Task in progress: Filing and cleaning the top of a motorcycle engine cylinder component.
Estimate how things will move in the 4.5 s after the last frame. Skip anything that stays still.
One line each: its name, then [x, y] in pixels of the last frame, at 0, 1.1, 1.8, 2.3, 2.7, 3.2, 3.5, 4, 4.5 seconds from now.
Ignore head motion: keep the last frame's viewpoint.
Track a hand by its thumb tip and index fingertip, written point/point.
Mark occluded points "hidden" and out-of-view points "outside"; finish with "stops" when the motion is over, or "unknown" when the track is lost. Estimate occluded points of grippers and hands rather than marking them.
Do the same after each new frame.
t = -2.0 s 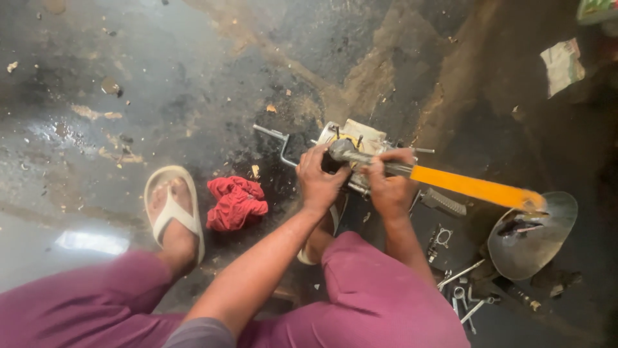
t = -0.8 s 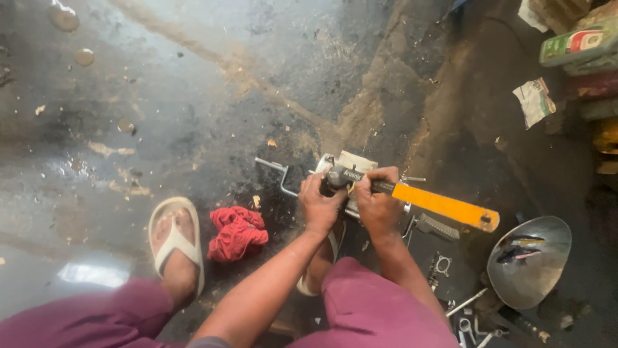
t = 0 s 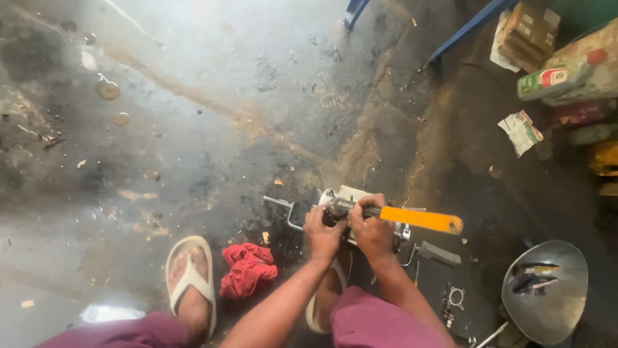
yellow and black hacksaw blade: [394, 214] [415, 224] [412, 226] [396, 213] [392, 212] [393, 221] [413, 212] [426, 199] [428, 202]
right hand: [355, 206]/[361, 203] [365, 208]/[371, 207] [360, 207]/[364, 206] [358, 207]/[363, 207] [355, 209]/[360, 206] [357, 204]/[361, 203] [366, 205]/[371, 204] [372, 202]/[377, 200] [379, 201]/[385, 197]

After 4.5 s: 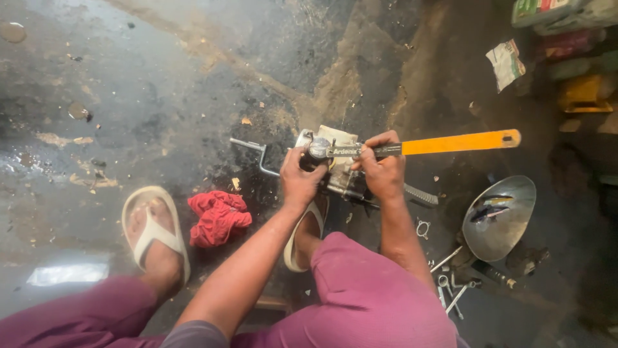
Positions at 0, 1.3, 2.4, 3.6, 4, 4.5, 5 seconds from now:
yellow and black hacksaw blade: [419, 147] [418, 154] [414, 158] [391, 163] [384, 160] [442, 185] [424, 185]
left hand: [325, 163]/[310, 151] [325, 163]/[311, 151] [327, 163]/[312, 151] [327, 162]/[311, 150] [327, 166]/[308, 149] [260, 123]/[245, 109] [290, 164]/[289, 136]
right hand: [365, 146]/[372, 142] [360, 150]/[366, 148] [356, 153]/[361, 151] [343, 156]/[348, 153] [334, 155]/[340, 151] [405, 175]/[409, 165] [398, 183]/[401, 180]

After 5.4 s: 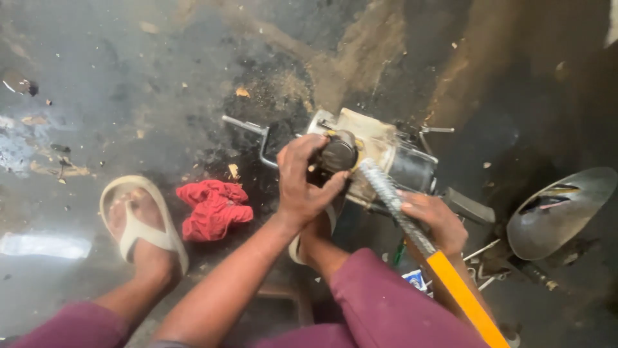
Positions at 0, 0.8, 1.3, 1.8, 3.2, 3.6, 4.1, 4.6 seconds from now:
yellow and black hacksaw blade: [439, 263] [466, 320] [450, 248] [431, 249] [438, 263] [437, 265] [427, 260] [435, 257]
left hand: [345, 174]/[321, 140] [343, 190]/[327, 150] [341, 185]/[324, 146] [338, 186]/[322, 151] [336, 192]/[318, 161] stops
right hand: [405, 207]/[411, 199] [419, 309]/[397, 272] [410, 228]/[399, 194] [384, 210]/[376, 184] [364, 218]/[363, 191] [369, 217]/[372, 193] [368, 213]/[370, 189] [364, 211]/[365, 188]

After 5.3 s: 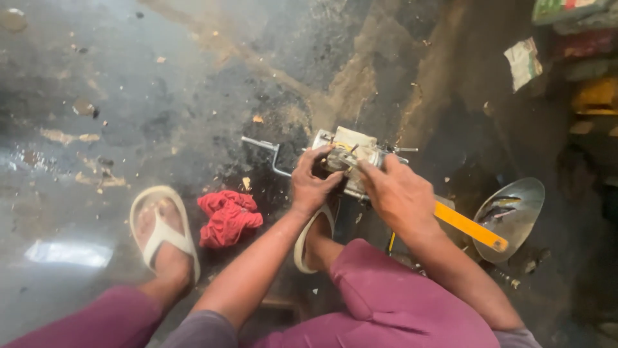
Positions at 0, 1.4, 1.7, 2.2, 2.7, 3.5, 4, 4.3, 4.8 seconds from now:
yellow and black hacksaw blade: [423, 201] [417, 195] [418, 198] [422, 200] [418, 197] [432, 206] [466, 211] [451, 204] [420, 192]
left hand: [340, 171]/[328, 149] [342, 168]/[329, 143] [342, 172]/[327, 149] [344, 170]/[331, 145] [342, 170]/[329, 147] [258, 125]/[262, 126] [252, 99]/[257, 101] [286, 116]/[277, 121] [330, 173]/[324, 143]
right hand: [363, 184]/[361, 165] [355, 179]/[356, 164] [353, 170]/[353, 154] [350, 176]/[349, 159] [356, 174]/[356, 158] [402, 201]/[406, 179] [464, 227]/[471, 209] [430, 210]/[444, 193] [370, 175]/[373, 156]

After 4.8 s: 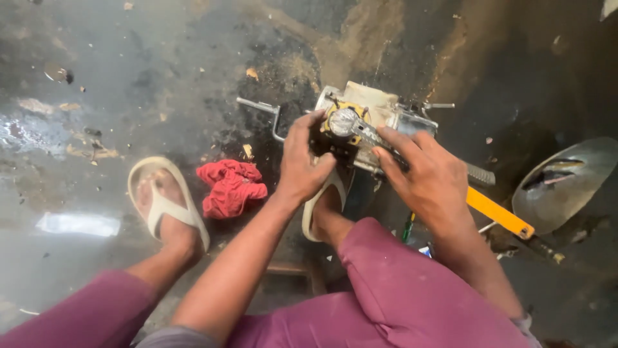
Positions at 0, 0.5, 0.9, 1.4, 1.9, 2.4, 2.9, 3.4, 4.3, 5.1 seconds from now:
yellow and black hacksaw blade: [440, 178] [445, 175] [453, 179] [449, 180] [445, 184] [434, 180] [438, 180] [447, 168] [444, 162] [447, 174]
left hand: [328, 150]/[319, 113] [345, 144]/[330, 111] [343, 145]/[328, 112] [346, 143]/[330, 110] [346, 146]/[331, 114] [345, 145]/[328, 115] [345, 147]/[330, 117] [346, 146]/[329, 116] [350, 147]/[333, 116] [347, 143]/[329, 112]
right hand: [377, 153]/[380, 129] [363, 148]/[366, 128] [364, 146]/[365, 126] [357, 146]/[359, 126] [352, 149]/[356, 126] [345, 147]/[349, 125] [349, 148]/[353, 125] [349, 145]/[352, 126] [345, 141]/[348, 120] [343, 145]/[345, 123]

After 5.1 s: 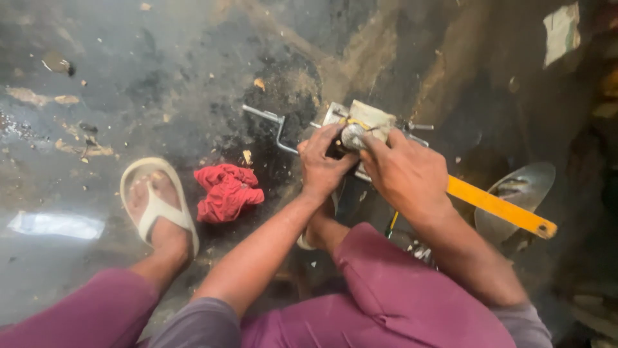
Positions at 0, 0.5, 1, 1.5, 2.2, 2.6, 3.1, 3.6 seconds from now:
yellow and black hacksaw blade: [450, 187] [447, 186] [440, 189] [460, 181] [456, 160] [466, 155] [467, 155] [468, 170]
right hand: [361, 157]/[363, 138] [362, 164]/[364, 146] [362, 164]/[364, 141] [382, 159]/[383, 138] [382, 163]/[377, 146] [385, 162]/[380, 144] [386, 160]/[381, 144] [378, 166]/[376, 146]

